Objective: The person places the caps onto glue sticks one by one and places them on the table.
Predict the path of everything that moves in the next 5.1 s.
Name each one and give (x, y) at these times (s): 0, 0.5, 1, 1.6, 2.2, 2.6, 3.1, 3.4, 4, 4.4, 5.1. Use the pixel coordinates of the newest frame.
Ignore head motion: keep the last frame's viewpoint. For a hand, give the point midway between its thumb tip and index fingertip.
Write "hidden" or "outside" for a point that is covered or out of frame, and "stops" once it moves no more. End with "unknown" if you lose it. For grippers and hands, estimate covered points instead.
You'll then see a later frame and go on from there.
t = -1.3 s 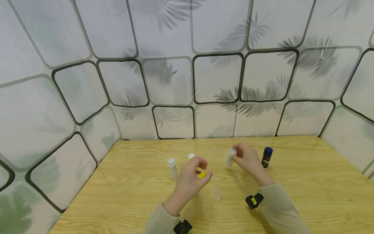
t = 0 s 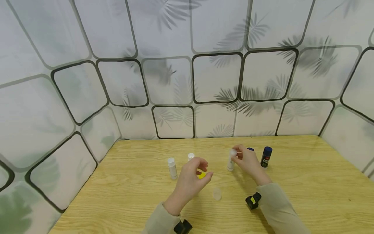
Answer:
white glue stick: hidden hidden hidden (194, 188) (194, 188) (194, 188) (194, 188) (194, 188) (194, 188) (193, 184) (192, 178)
right hand: (232, 153) (231, 152) (231, 152) (231, 148) (234, 144) (235, 144) (234, 145) (234, 145) (233, 147) (233, 147) (231, 150)

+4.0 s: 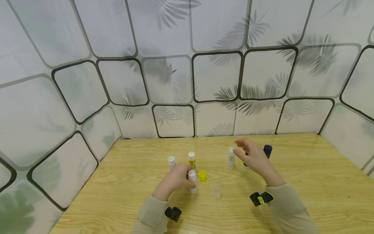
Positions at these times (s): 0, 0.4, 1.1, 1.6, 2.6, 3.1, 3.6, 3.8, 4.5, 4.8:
white glue stick: (193, 181) (192, 181) (192, 175) (194, 161) (196, 158) (196, 158) (196, 159) (196, 159) (199, 161) (199, 161)
translucent glue stick cap: (218, 192) (218, 192) (218, 192) (218, 192) (218, 192) (217, 191) (218, 192) (218, 188) (222, 172) (223, 167)
left hand: (194, 182) (193, 184) (192, 178) (195, 167) (196, 163) (197, 163) (197, 164) (197, 164) (199, 165) (200, 166)
right hand: (233, 146) (233, 146) (230, 148) (225, 157) (213, 184) (215, 190) (216, 192) (217, 187) (220, 172) (220, 167)

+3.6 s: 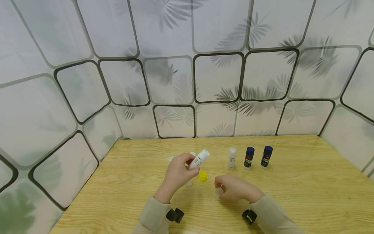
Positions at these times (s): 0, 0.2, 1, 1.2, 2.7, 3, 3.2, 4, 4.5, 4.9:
white glue stick: (199, 159) (199, 159) (201, 161) (201, 162) (207, 169) (207, 169) (207, 169) (208, 168) (208, 165) (208, 164)
translucent glue stick cap: (219, 192) (219, 188) (223, 173) (224, 168) (220, 164) (220, 164) (220, 164) (219, 163) (220, 162) (221, 161)
left hand: (198, 165) (198, 165) (200, 166) (201, 167) (205, 174) (205, 174) (205, 174) (206, 172) (206, 168) (206, 167)
right hand: (217, 193) (217, 188) (221, 173) (221, 167) (220, 165) (219, 165) (219, 164) (219, 163) (222, 161) (223, 161)

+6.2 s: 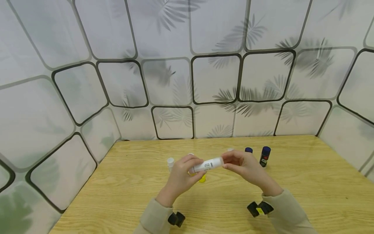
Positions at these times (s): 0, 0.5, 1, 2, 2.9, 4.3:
white glue stick: (206, 165) (206, 166) (207, 166) (206, 165) (206, 159) (214, 158)
translucent glue stick cap: (219, 161) (219, 162) (218, 161) (217, 161) (211, 153) (215, 152)
left hand: (204, 167) (205, 168) (206, 169) (204, 167) (206, 163) (214, 162)
right hand: (222, 161) (222, 162) (221, 161) (221, 163) (229, 166) (231, 166)

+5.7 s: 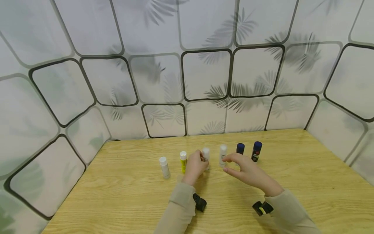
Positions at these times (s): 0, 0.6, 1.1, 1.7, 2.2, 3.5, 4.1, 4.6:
yellow glue stick: (183, 162) (183, 162) (183, 162) (183, 162) (183, 162) (186, 163) (190, 156) (193, 156)
left hand: (206, 160) (205, 160) (204, 156) (204, 155) (190, 155) (186, 160) (190, 154) (193, 156)

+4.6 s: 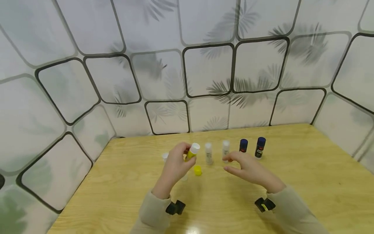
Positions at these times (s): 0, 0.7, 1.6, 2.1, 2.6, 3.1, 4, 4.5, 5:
yellow glue stick cap: (198, 171) (198, 171) (198, 171) (198, 171) (196, 172) (195, 174) (201, 178) (201, 178) (201, 170)
right hand: (222, 164) (222, 162) (198, 158) (193, 167) (192, 174) (192, 176) (199, 181) (200, 178) (200, 170)

